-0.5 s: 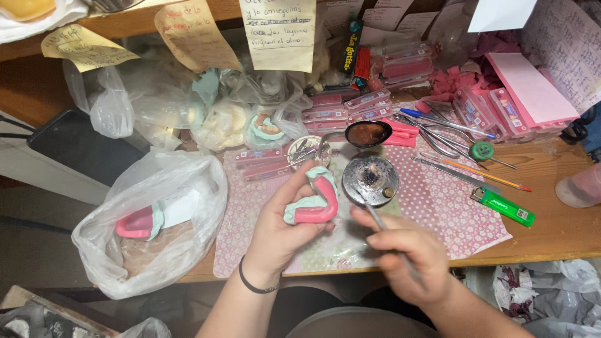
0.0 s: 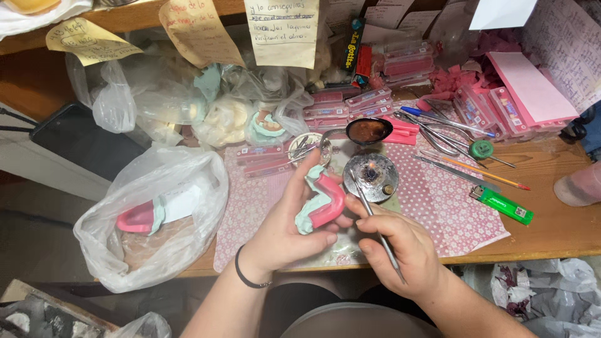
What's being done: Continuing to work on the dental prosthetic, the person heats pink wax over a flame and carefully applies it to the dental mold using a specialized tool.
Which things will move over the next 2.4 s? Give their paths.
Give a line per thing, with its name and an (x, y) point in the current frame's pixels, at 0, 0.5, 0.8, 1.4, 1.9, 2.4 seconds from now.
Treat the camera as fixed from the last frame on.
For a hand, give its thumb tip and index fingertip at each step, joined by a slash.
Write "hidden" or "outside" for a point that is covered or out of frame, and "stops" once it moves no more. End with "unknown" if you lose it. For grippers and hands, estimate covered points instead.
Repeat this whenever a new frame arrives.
mint green dental mold with pink wax rim: (320, 201) (320, 199) (327, 189) (321, 191) stops
slim metal wax knife: (377, 228) (407, 198) (423, 182) (421, 184) (422, 186) (425, 206)
left hand: (334, 236)/(313, 156) (335, 228)/(324, 165) (337, 200)/(338, 154) (338, 199)/(327, 161) (336, 202)/(326, 159) (340, 207)/(327, 162)
right hand: (367, 243)/(361, 226) (378, 229)/(364, 203) (416, 181)/(406, 172) (425, 179)/(412, 175) (426, 183)/(413, 179) (420, 206)/(405, 200)

